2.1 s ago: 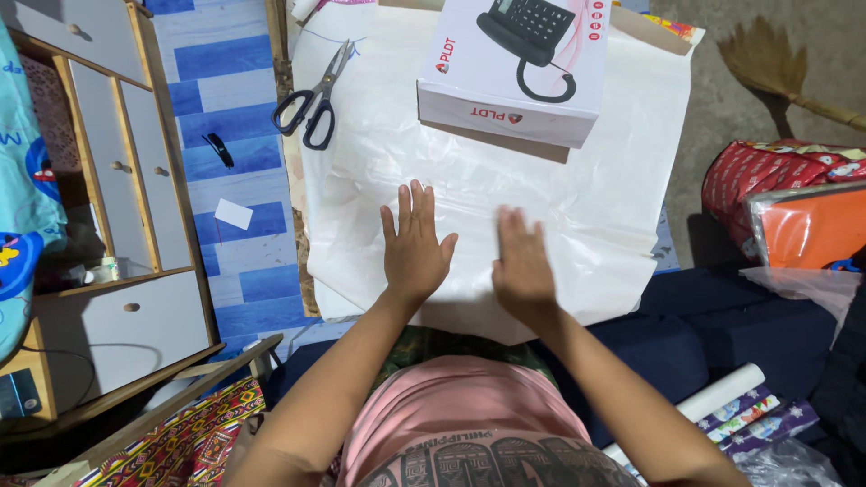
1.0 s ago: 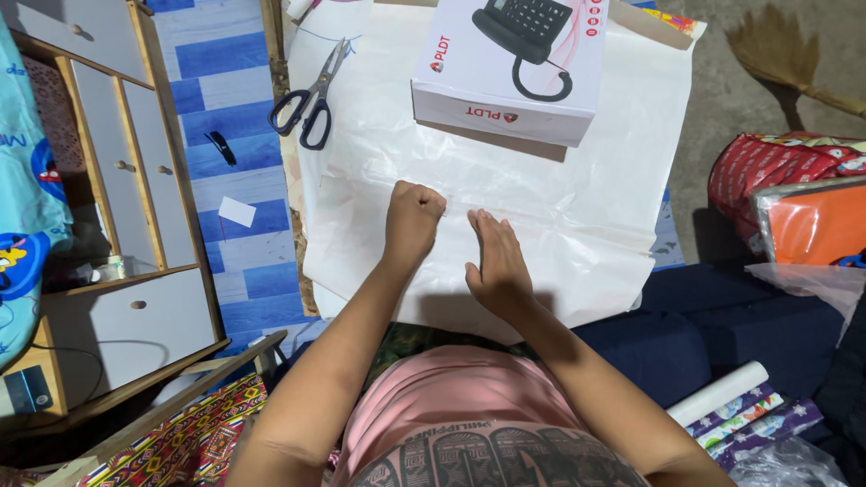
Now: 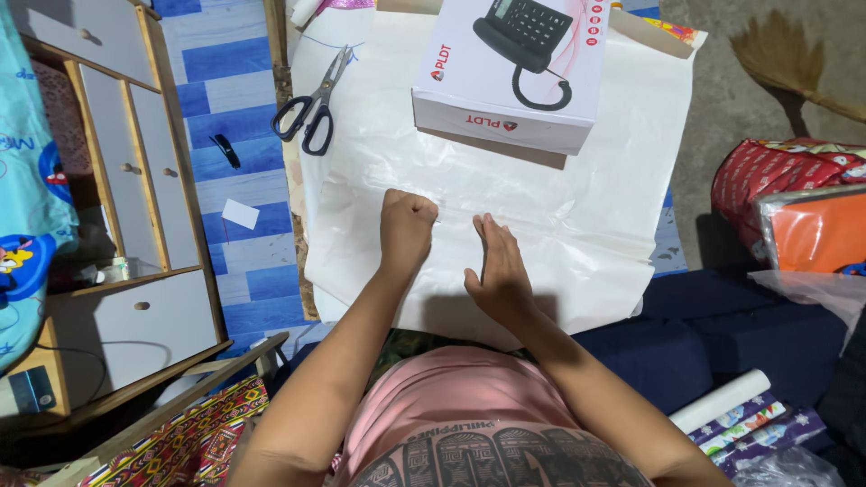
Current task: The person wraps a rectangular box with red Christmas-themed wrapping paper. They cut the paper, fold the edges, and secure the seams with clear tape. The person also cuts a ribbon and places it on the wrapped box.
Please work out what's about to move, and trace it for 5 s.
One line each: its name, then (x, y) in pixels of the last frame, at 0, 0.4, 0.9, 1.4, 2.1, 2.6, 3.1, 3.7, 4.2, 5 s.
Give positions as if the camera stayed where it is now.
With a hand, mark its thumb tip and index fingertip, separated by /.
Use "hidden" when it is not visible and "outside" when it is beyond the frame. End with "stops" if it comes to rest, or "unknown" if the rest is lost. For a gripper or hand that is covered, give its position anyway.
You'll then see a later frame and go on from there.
left hand: (432, 209)/(432, 216) (427, 209)/(426, 217) (424, 205)/(422, 213) (422, 203)/(417, 211) (431, 220)/(411, 210) (517, 230)/(513, 234) (523, 225)/(515, 235) (520, 230)/(519, 243) (519, 238)/(514, 262) (328, 227)/(301, 203)
right hand: (471, 271)/(489, 216) (463, 254)/(487, 202) (452, 233)/(469, 185) (445, 241)/(468, 188) (505, 225)/(493, 195) (536, 256)/(524, 232) (534, 278)/(535, 241) (542, 272)/(540, 245) (541, 275)/(532, 235) (592, 264)/(627, 235)

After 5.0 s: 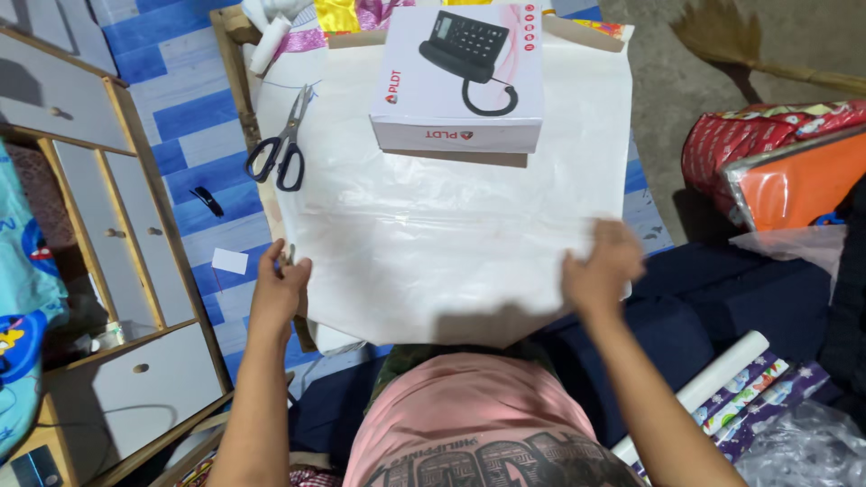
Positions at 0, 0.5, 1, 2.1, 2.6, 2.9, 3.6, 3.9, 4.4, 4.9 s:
red Christmas wrapping paper sheet: (449, 196) (461, 201) (437, 34) (394, 156) (383, 208) (401, 203) (416, 190) (445, 206) (434, 212) (439, 220)
left hand: (308, 261)/(280, 242) (283, 189)/(287, 156) (219, 4)/outside (475, 221)/(459, 192) (479, 245)/(477, 209) (475, 239)/(475, 194) (372, 207)/(337, 165) (380, 214)/(353, 191) (290, 102)/(292, 91) (368, 92)/(370, 76)
right hand: (570, 258)/(596, 225) (680, 206)/(687, 158) outside (424, 71)/(431, 69) (427, 115)/(425, 109) (453, 227)/(461, 189) (421, 193)/(420, 143) (420, 156)/(422, 120) (419, 162)/(419, 122) (417, 171)/(411, 130)

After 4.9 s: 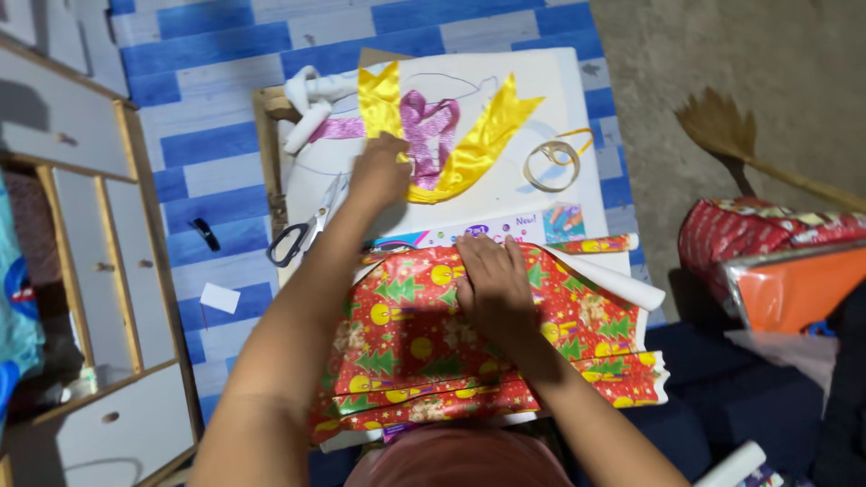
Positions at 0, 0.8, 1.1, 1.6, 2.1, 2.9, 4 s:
roll of clear tape: (552, 166) (508, 172) (481, 259) (466, 355) (459, 353) (438, 309) (472, 287)
left hand: (406, 171)/(410, 154) (480, 187)/(481, 171) (447, 276)/(449, 271) (465, 372)/(449, 356) (456, 380)/(457, 344) (460, 330)/(442, 328) (400, 221)/(407, 207)
right hand: (462, 280)/(463, 240) (485, 263)/(487, 237) (547, 271)/(542, 239) (488, 344)/(480, 342) (500, 345)/(495, 345) (472, 315)/(483, 316) (542, 287)/(537, 294)

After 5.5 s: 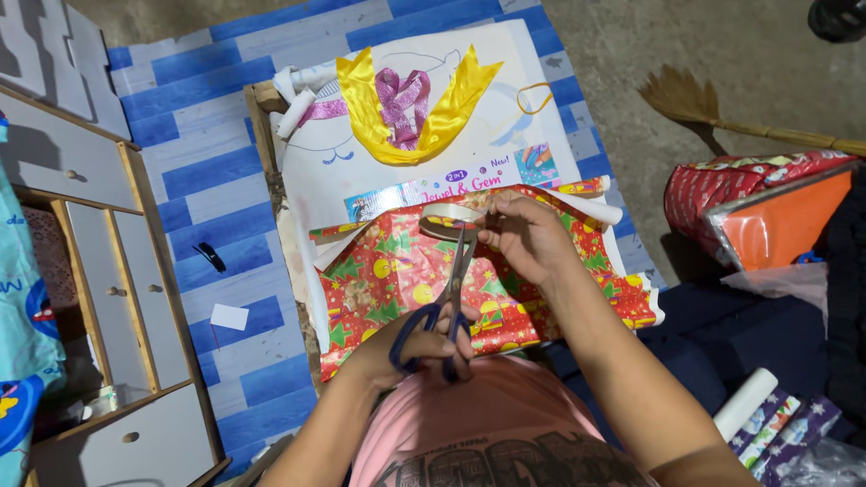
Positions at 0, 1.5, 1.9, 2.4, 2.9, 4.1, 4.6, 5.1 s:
dark-handled scissors: (448, 300) (457, 278) (447, 265) (332, 223) hidden (315, 213) stops
roll of clear tape: (451, 221) (451, 222) (453, 200) (425, 168) stops
left hand: (451, 343)/(474, 314) (464, 309)/(482, 288) (457, 304)/(465, 277) (336, 197)/(341, 190) (319, 191)/(314, 182) (424, 203)/(419, 186) (431, 202)/(438, 184) (429, 203)/(433, 182)
right hand: (505, 204)/(498, 205) (521, 210)/(521, 216) (537, 212)/(530, 219) (538, 206)/(528, 211) (523, 210)/(507, 207) (459, 204)/(466, 195) (477, 206)/(482, 210) (492, 208)/(490, 214)

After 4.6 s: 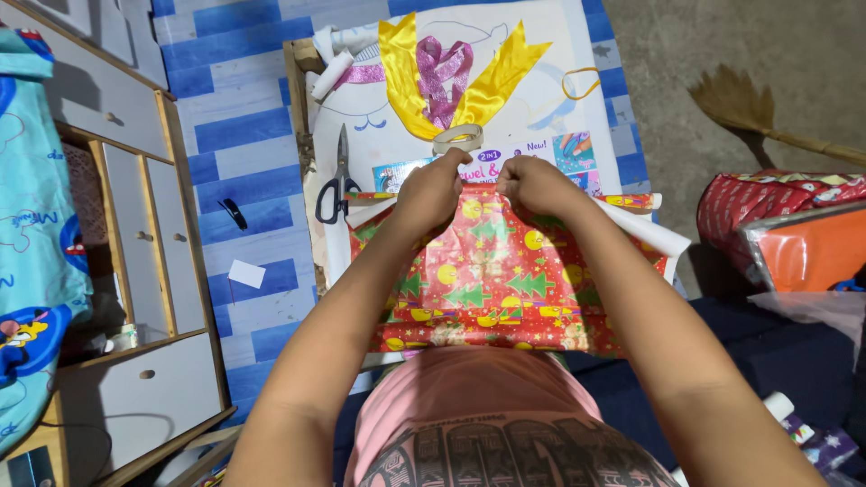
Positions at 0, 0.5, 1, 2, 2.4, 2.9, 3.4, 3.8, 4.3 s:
red Christmas wrapping paper sheet: (498, 271) (493, 273) (499, 272) (491, 234) (485, 240) (484, 245) (491, 247) (504, 244) (501, 239)
left hand: (456, 180)/(465, 161) (454, 181)/(459, 160) (447, 181)/(461, 159) (440, 251)/(463, 198) (406, 266)/(428, 222) (416, 251)/(431, 216) (417, 258)/(430, 219) (414, 244)/(427, 213) (410, 243)/(428, 210)
right hand: (502, 189)/(507, 193) (517, 193)/(514, 200) (502, 223)/(523, 216) (494, 271)/(524, 195) (510, 276)/(528, 263) (514, 269)/(529, 259) (568, 281)/(586, 260) (678, 274)/(681, 265) (614, 268)/(627, 231)

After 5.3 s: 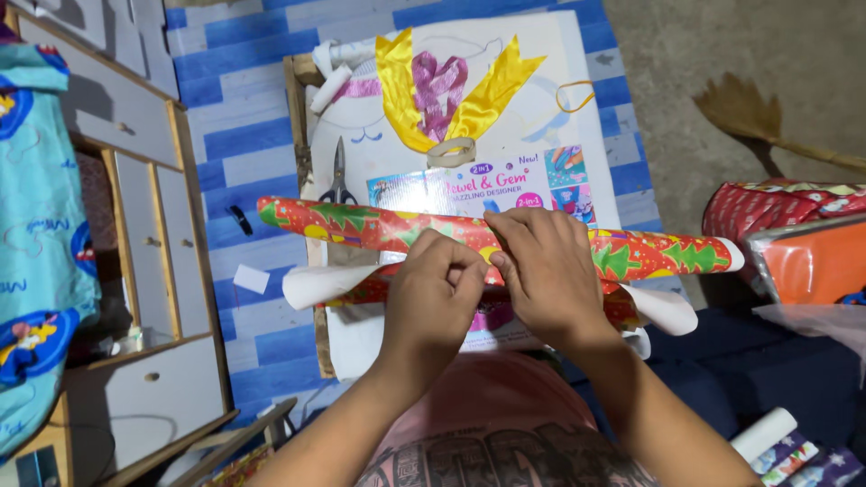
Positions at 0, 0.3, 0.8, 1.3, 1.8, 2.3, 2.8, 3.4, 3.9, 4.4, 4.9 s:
red Christmas wrapping paper sheet: (487, 250) (494, 250) (496, 248) (490, 246) (485, 247) (487, 262) (482, 244) (479, 229) (464, 275) stops
roll of clear tape: (452, 153) (452, 153) (452, 153) (452, 153) (452, 153) (452, 153) (454, 170) (478, 42) (489, 151) (489, 254) (478, 262)
left hand: (481, 264)/(474, 270) (487, 262)/(474, 267) (482, 260)/(471, 267) (485, 261)/(468, 248) (472, 256)/(452, 234) (416, 134)/(424, 124) (429, 204)/(427, 197) (449, 85)/(449, 87) (444, 218)/(433, 219) (454, 264)/(413, 252) (447, 258)/(415, 251)
right hand: (493, 257)/(489, 215) (508, 251)/(497, 213) (509, 251)/(497, 211) (496, 260)/(501, 206) (517, 258)/(498, 212) (516, 275)/(511, 230) (520, 269)/(525, 214) (507, 230)/(530, 172) (566, 163)/(564, 112) (540, 261)/(501, 225) (508, 267)/(498, 244)

